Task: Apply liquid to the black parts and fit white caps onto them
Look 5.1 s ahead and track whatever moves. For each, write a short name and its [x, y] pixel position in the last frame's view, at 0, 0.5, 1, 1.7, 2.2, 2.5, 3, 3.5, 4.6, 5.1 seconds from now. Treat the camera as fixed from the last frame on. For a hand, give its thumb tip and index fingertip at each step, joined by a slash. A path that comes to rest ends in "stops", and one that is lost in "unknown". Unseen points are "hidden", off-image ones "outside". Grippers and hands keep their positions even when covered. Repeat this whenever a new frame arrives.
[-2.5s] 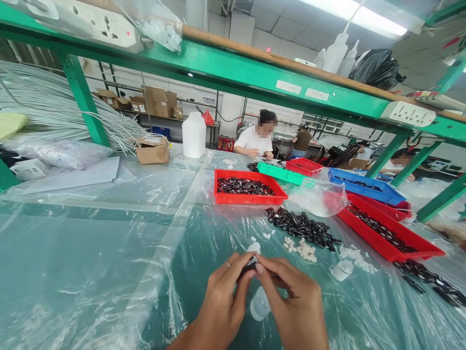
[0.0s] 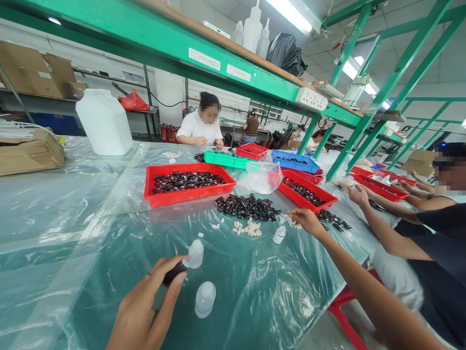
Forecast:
black plastic part: [175, 273] [174, 278] [177, 282] [163, 283] [162, 284] [157, 281] [158, 276] [150, 289] hidden hidden
small translucent white cap: [289, 214] [203, 261] [179, 275] [168, 277] [165, 277] [160, 273] [160, 267] [160, 276] hidden hidden
left hand: [180, 276]/[185, 261] [180, 278]/[189, 264] [181, 285]/[192, 267] [171, 282]/[185, 270] [168, 286]/[182, 269] [161, 277]/[173, 262] [162, 278]/[173, 261] [155, 293]/[166, 267] [160, 262]/[157, 237] unknown
right hand: [284, 215]/[285, 212] [202, 262]/[207, 263] [183, 273]/[183, 276] [176, 278]/[170, 277] [167, 290]/[163, 283] [164, 280]/[170, 264] [167, 280]/[158, 270] [163, 294]/[153, 280] [178, 177]/[182, 174] [336, 218]/[339, 215]

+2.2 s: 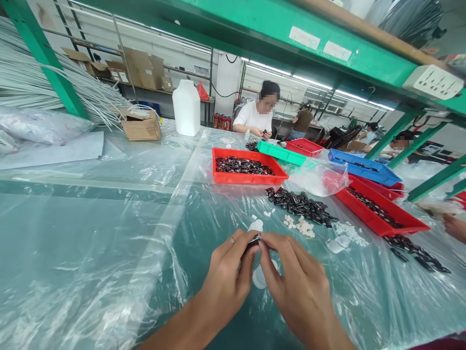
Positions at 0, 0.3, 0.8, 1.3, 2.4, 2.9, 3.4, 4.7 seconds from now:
translucent squeeze bottle: [260, 277] [260, 277] [260, 277] [260, 277] [260, 277] [260, 277] [260, 277] [288, 232]
black plastic part: [253, 242] [246, 238] [247, 234] [247, 242] hidden hidden hidden hidden
small translucent white cap: [259, 237] [259, 233] [257, 227] [253, 235] hidden hidden hidden hidden
left hand: [254, 245]/[266, 237] [249, 237]/[259, 228] [249, 238]/[259, 227] [245, 247]/[259, 229] [236, 225]/[237, 204] unknown
right hand: [262, 248]/[258, 242] [265, 239]/[264, 228] [263, 240]/[256, 229] [258, 250]/[252, 236] [245, 158]/[248, 156] [436, 248]/[441, 246] [399, 238]/[399, 237] [288, 232]/[281, 216]

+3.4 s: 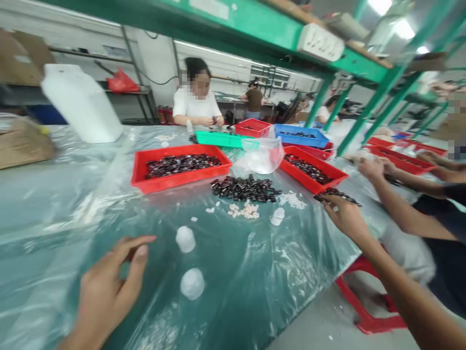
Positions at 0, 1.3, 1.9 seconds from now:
translucent squeeze bottle: [192, 284] [202, 237] [211, 256]
black plastic part: hidden [127, 273] [145, 273]
left hand: [137, 254]/[145, 246] [138, 271]/[137, 264] [153, 268]/[154, 263]
right hand: [310, 197]/[310, 195] [175, 251]/[168, 233] [192, 260]/[173, 244]

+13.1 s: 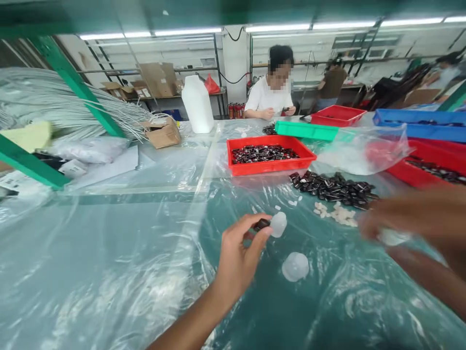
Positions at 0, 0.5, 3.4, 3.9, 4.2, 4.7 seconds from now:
black plastic part: [261, 225] [268, 233] [267, 234] [274, 239] [276, 241] [284, 250]
small translucent white cap: hidden hidden [414, 212] [298, 240] [288, 239] [294, 247]
left hand: [270, 225]/[271, 221] [271, 233]/[286, 231] [278, 226]/[273, 237] [282, 243]/[286, 243] [282, 243]/[290, 245] [285, 253]/[293, 257]
right hand: [331, 206]/[312, 203] [277, 203]/[281, 203] [411, 220]/[413, 215] [305, 239]/[306, 246] [290, 235]/[295, 244] [290, 244]/[297, 252]

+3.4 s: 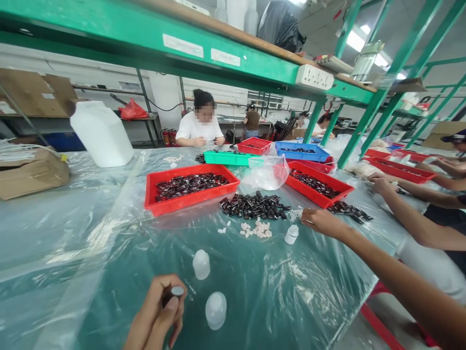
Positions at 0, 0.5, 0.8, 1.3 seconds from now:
black plastic part: [173, 296] [180, 298] [182, 300] [194, 306]
small translucent white cap: [300, 216] [196, 293] [191, 293] [201, 298]
left hand: [183, 280]/[184, 294] [186, 301]/[195, 296] [186, 302]/[197, 298] [194, 310]/[203, 311]
right hand: [299, 222]/[300, 219] [200, 289]/[206, 295] [190, 289]/[201, 295] [194, 298]/[207, 301]

